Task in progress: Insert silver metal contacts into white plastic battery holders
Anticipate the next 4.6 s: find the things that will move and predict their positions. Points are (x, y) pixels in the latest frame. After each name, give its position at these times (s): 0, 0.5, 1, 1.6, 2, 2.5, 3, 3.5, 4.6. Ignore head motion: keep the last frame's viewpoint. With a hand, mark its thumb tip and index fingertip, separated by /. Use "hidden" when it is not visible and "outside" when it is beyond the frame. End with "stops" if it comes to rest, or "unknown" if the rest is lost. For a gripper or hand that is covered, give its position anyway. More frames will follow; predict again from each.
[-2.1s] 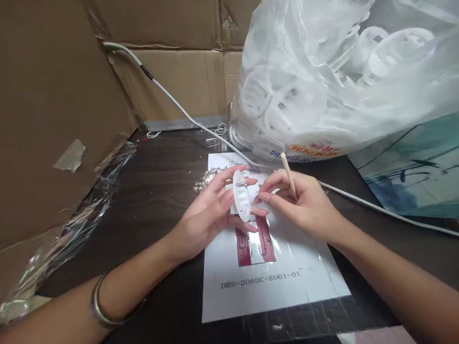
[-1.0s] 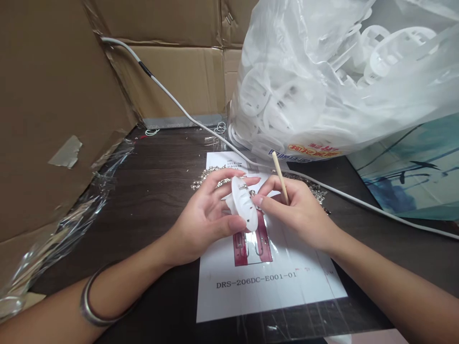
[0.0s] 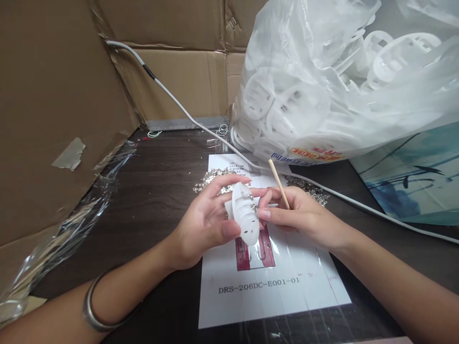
white round plastic battery holder: (245, 213) (247, 214) (246, 214) (244, 215) (243, 209) (246, 211) (246, 213) (246, 215) (235, 201)
thin wooden stick: (280, 185) (280, 184) (279, 184) (277, 185) (279, 185) (292, 207) (284, 218) (288, 220) (285, 192)
left hand: (240, 228)/(250, 182) (244, 232)/(253, 184) (242, 232)/(254, 184) (242, 229)/(257, 185) (241, 221)/(251, 179) (241, 223)/(253, 183) (241, 222)/(256, 183) (239, 224)/(256, 185) (220, 203)/(246, 172)
right hand: (256, 213)/(269, 224) (252, 215)/(269, 224) (254, 205)/(261, 217) (252, 210)/(257, 214) (253, 206)/(262, 211) (255, 212)/(253, 211) (260, 211)/(255, 213) (259, 213)/(255, 217) (252, 211)/(258, 207)

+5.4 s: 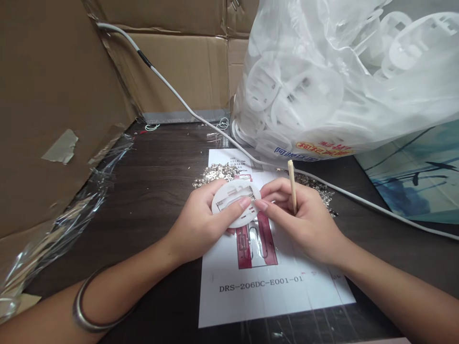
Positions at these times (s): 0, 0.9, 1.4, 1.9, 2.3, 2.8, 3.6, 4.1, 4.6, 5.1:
white round plastic battery holder: (236, 203) (239, 212) (241, 217) (248, 216) (245, 224) (246, 232) (242, 222) stops
thin wooden stick: (293, 187) (284, 185) (280, 186) (284, 180) (282, 181) (300, 190) (293, 189) (291, 193) stops
left hand: (254, 208)/(245, 205) (256, 206)/(253, 209) (256, 210)/(247, 222) (271, 250)/(266, 189) (281, 258)/(260, 214) (275, 278)/(250, 225) (274, 258)/(257, 213) (276, 266)/(259, 219) (269, 272)/(261, 217) (266, 272)/(258, 214)
right hand: (253, 207)/(260, 204) (249, 204)/(265, 215) (250, 201)/(270, 216) (253, 195)/(272, 210) (254, 202)/(266, 212) (277, 185)/(275, 209) (256, 196)/(261, 206) (252, 200)/(259, 212) (254, 199)/(260, 209) (252, 202)/(263, 210)

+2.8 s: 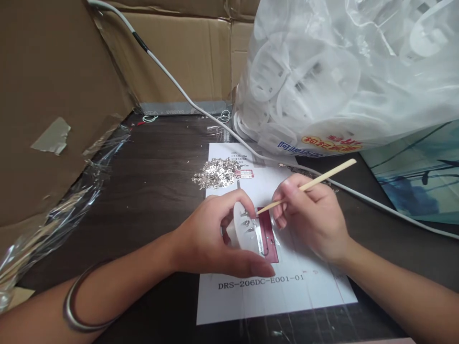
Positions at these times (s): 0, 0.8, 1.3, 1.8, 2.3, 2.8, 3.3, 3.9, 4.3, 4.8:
white round plastic battery holder: (247, 229) (243, 219) stops
thin wooden stick: (307, 186) (299, 185) (296, 190) (297, 187) (296, 188) (296, 186) (300, 188) stops
left hand: (278, 279)/(251, 222) (277, 258)/(259, 210) (279, 267)/(261, 216) (272, 274)/(263, 214) (269, 273)/(260, 211) (269, 270)/(261, 208) (270, 263)/(258, 210) (270, 254)/(258, 205) (273, 262)/(263, 206) (269, 258)/(263, 209)
right hand: (281, 180)/(278, 206) (258, 192)/(263, 203) (254, 197)/(261, 209) (256, 195)/(262, 205) (254, 199)/(265, 207) (259, 191)/(266, 205) (255, 195)/(264, 207) (262, 189)/(267, 206) (259, 191)/(267, 206) (258, 191)/(266, 206)

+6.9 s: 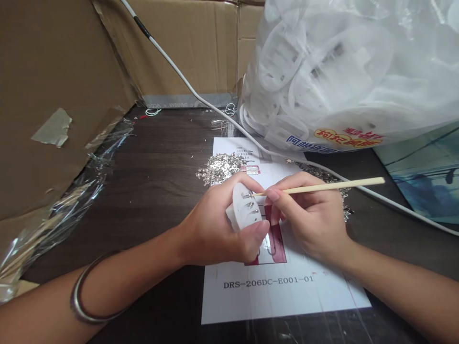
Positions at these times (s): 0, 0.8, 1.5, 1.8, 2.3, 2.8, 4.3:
white round plastic battery holder: (247, 209) (247, 212) (247, 213) (247, 214) (249, 211) (251, 198) (255, 223)
thin wooden stick: (320, 187) (320, 186) (318, 185) (316, 187) (317, 189) (329, 181) (320, 182)
left hand: (270, 230)/(264, 204) (274, 240)/(266, 207) (276, 243)/(269, 209) (275, 241)/(266, 209) (277, 234)/(266, 204) (273, 232)/(261, 168) (282, 300)/(273, 224)
right hand: (265, 191)/(271, 205) (266, 186)/(273, 202) (266, 185)/(274, 201) (262, 188)/(269, 207) (262, 189)/(269, 203) (278, 178)/(277, 188) (276, 186)/(277, 206)

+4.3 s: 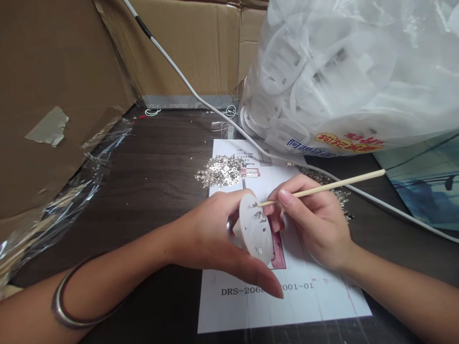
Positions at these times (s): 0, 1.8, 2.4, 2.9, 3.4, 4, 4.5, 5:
thin wooden stick: (321, 188) hidden hidden (323, 186) (316, 182) (315, 183) stops
left hand: (283, 312)/(273, 229) (281, 286)/(267, 229) (281, 283)/(268, 224) (276, 284)/(269, 227) (287, 290)/(270, 226) (288, 290)/(271, 235) (284, 282)/(271, 235) (283, 282)/(269, 240)

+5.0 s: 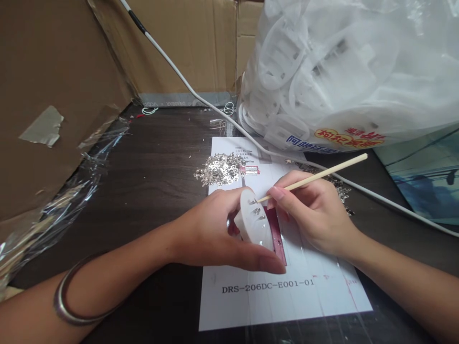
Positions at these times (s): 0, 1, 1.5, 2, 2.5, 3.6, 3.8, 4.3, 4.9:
thin wooden stick: (312, 179) (310, 179) (313, 184) (313, 181) (314, 182) (316, 183) (317, 183) (328, 190) (329, 193)
left hand: (283, 280)/(270, 238) (280, 266)/(271, 232) (278, 288)/(271, 237) (280, 287)/(272, 243) (274, 314)/(276, 249) (279, 280)/(269, 236) (278, 273)/(266, 237) (273, 283)/(270, 238) (282, 285)/(267, 235)
right hand: (265, 189)/(273, 209) (261, 195)/(268, 210) (265, 192)/(268, 209) (262, 192)/(269, 207) (268, 190)/(275, 209) (263, 194)/(268, 213) (262, 197)/(267, 214) (277, 200)/(275, 208) (276, 205)/(274, 208)

